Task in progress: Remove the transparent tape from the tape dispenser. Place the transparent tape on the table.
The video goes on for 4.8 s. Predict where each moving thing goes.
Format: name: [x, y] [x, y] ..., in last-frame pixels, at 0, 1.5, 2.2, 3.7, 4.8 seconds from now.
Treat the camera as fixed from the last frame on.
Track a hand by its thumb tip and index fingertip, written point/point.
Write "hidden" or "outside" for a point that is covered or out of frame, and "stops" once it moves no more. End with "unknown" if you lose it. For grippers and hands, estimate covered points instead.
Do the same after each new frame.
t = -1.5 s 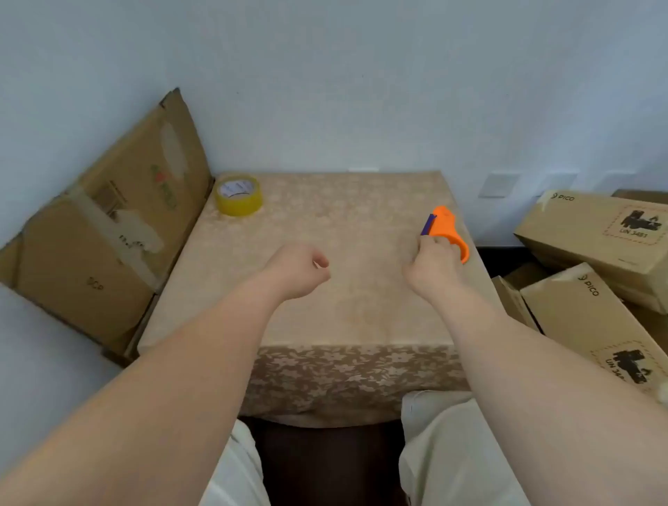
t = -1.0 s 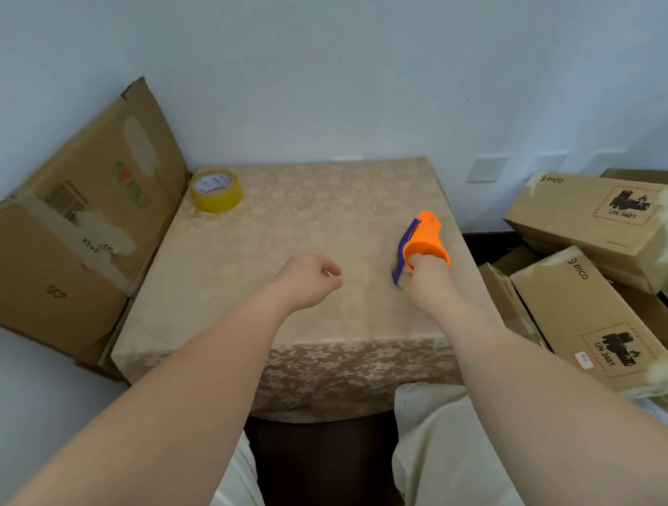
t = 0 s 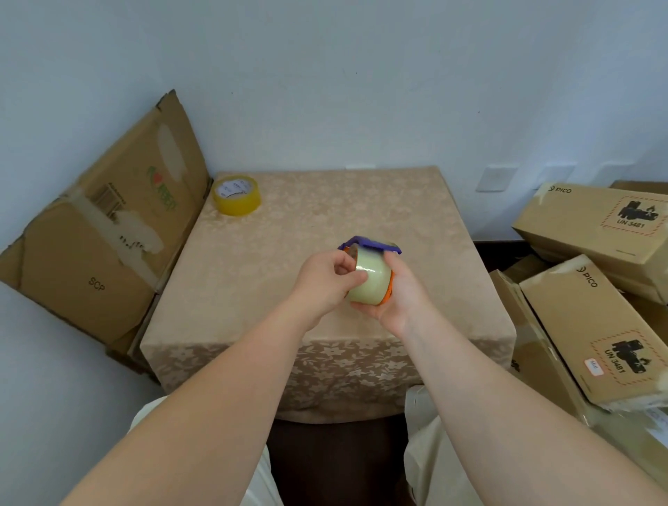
orange and blue tape dispenser: [378, 256] [393, 244] [385, 272] stops
transparent tape roll: [368, 276] [314, 244] [340, 253] [350, 261] [340, 268]
left hand: [367, 274]/[361, 274] [303, 238]/[307, 234] [326, 264]/[332, 251] [343, 278]/[344, 270] [340, 278]/[337, 272]
right hand: [381, 253]/[357, 256] [389, 255]/[389, 268] [366, 233]/[356, 254] [342, 252]/[343, 244] [342, 251]/[347, 251]

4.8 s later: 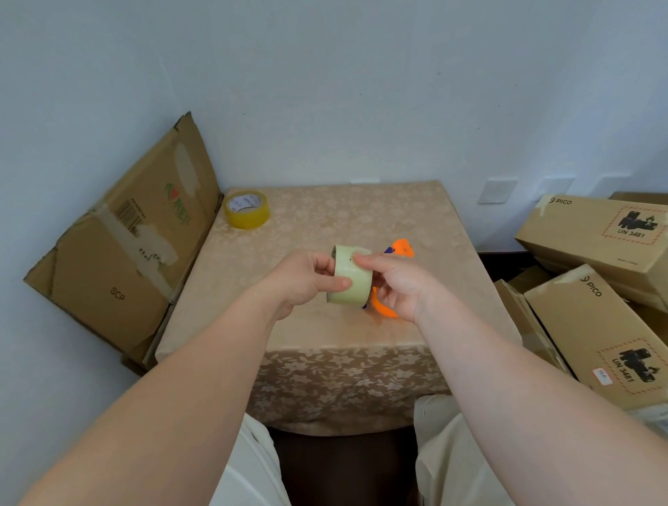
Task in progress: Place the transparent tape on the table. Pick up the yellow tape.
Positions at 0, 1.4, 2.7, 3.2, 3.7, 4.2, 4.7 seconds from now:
transparent tape roll: [351, 275] [347, 277] [409, 193] [426, 184] stops
yellow tape roll: [246, 209] [246, 209] [246, 209] [246, 209] [246, 209] [251, 216] [309, 224]
left hand: [349, 286]/[347, 281] [355, 265]/[357, 264] [373, 194]/[375, 195] [369, 192]/[372, 188] [300, 199]/[303, 197] [263, 224]/[259, 220] [306, 208]/[312, 207]
right hand: [351, 260]/[355, 261] [350, 251]/[347, 260] [415, 195]/[405, 197] [410, 204]/[410, 196] [345, 201]/[340, 205] [319, 218]/[314, 222] [323, 203]/[313, 215]

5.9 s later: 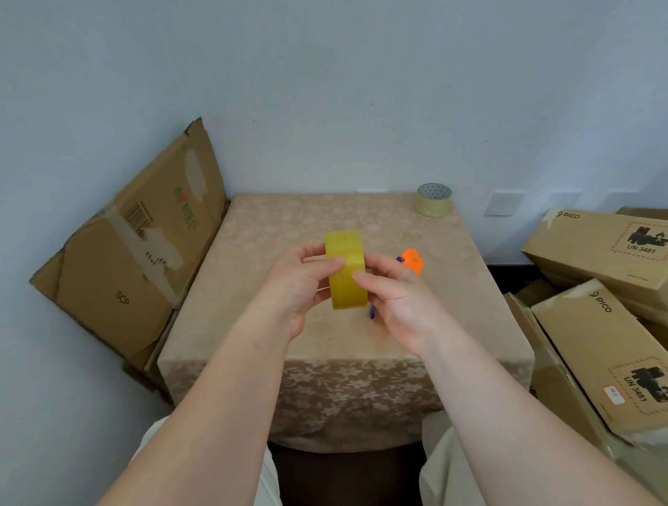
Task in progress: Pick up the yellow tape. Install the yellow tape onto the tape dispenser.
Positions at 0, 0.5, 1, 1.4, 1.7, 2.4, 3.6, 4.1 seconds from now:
orange and blue tape dispenser: [408, 266] [408, 266] [408, 266] [408, 266] [408, 266] [408, 266] [368, 240] [347, 247]
yellow tape roll: [345, 269] [342, 280] [358, 280] [364, 282] [365, 282] [357, 295] [336, 281] [338, 288]
left hand: [344, 260]/[340, 249] [346, 272]/[321, 242] [361, 292]/[366, 250] [364, 308]/[359, 239] [363, 311]/[360, 239] [359, 302]/[354, 269] [319, 249]/[318, 242] [321, 246]/[327, 245]
right hand: [352, 276]/[343, 257] [344, 292]/[340, 275] [363, 267]/[355, 269] [370, 255]/[361, 265] [377, 254]/[363, 261] [385, 275]/[369, 283] [368, 274]/[363, 264] [368, 306]/[356, 289]

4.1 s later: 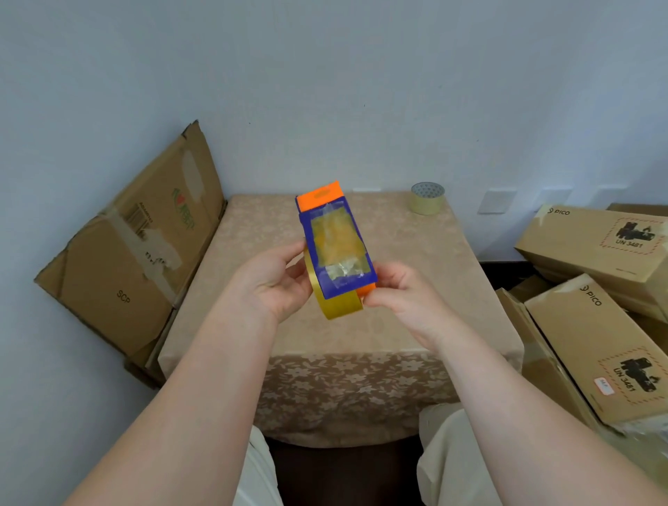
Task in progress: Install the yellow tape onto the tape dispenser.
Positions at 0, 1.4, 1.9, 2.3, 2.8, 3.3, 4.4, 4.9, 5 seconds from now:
orange and blue tape dispenser: [337, 242] [352, 227] [360, 235] [368, 273] [343, 288] [358, 281] [357, 283] [355, 288] [356, 289]
yellow tape roll: [332, 284] [360, 276] [353, 260] [341, 295] [339, 255] [352, 247] stops
left hand: [315, 243]/[321, 242] [345, 231]/[362, 273] [340, 264]/[342, 250] [324, 286]/[351, 246] [331, 247]/[340, 226] [344, 251]/[354, 229] [337, 247]/[346, 226] [335, 250]/[340, 230] [335, 253]/[344, 231]
right hand: [361, 300]/[348, 284] [396, 219]/[332, 238] [397, 231]/[358, 232] [369, 322]/[339, 291] [347, 317]/[346, 287] [356, 302]/[359, 278] [368, 301]/[366, 288] [366, 305]/[360, 281] [368, 306]/[362, 284]

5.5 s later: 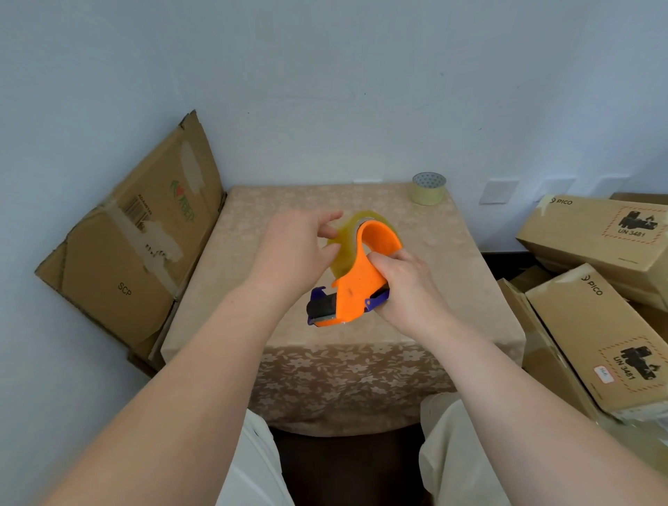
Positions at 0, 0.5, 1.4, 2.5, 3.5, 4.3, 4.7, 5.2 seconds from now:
orange and blue tape dispenser: [357, 278] [354, 280] [353, 278] [351, 280] [352, 283] [336, 289] [356, 274] [352, 263]
yellow tape roll: [355, 243] [355, 244] [348, 245] [346, 247] [344, 253] [337, 254] [354, 243] [357, 233]
left hand: [336, 240]/[341, 205] [326, 236]/[345, 204] [336, 241]/[354, 211] [335, 241]/[355, 204] [325, 252]/[337, 248] [331, 231]/[338, 231] [322, 227]/[329, 228] [317, 212]/[324, 212]
right hand: [375, 294]/[364, 277] [380, 294]/[366, 279] [355, 301]/[356, 280] [353, 305]/[356, 284] [350, 315]/[352, 286] [344, 324]/[342, 299] [358, 314]/[350, 281] [353, 302]/[350, 275]

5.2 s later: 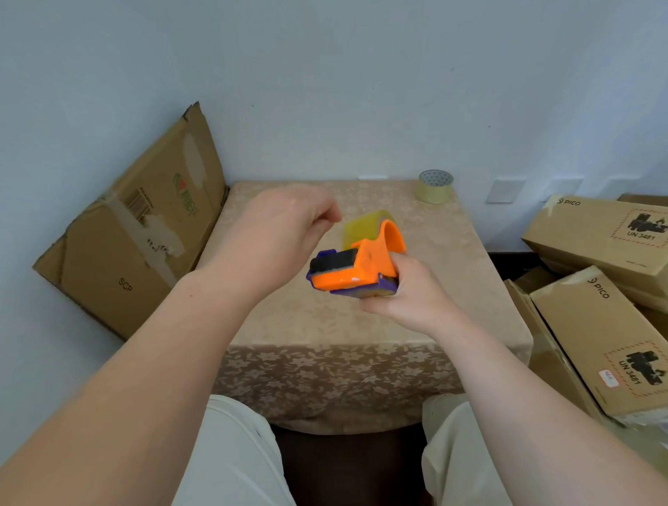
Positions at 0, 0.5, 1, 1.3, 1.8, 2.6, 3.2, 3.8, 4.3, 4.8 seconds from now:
orange and blue tape dispenser: [360, 263] [379, 255] [394, 252] [378, 256] [372, 249] [368, 260] [384, 230] [349, 231] [367, 229] [355, 227]
yellow tape roll: [365, 232] [381, 223] [398, 222] [389, 225] [396, 226] [385, 249] [376, 268] [355, 275] [391, 237] [376, 235]
left hand: [327, 210]/[334, 210] [325, 229]/[333, 230] [317, 230]/[320, 233] [320, 229]/[327, 227] [313, 197]/[318, 195] [307, 211]/[317, 206] [342, 240]/[340, 240] [341, 252]/[354, 251] [330, 282]/[327, 273] [326, 277]/[326, 274]
right hand: [360, 302]/[358, 275] [364, 291]/[364, 253] [373, 287]/[374, 247] [371, 298]/[375, 264] [369, 291]/[383, 269] [367, 297]/[374, 271] [381, 244]/[372, 239] [344, 259]/[342, 250] [356, 254]/[366, 257] [337, 247]/[347, 247]

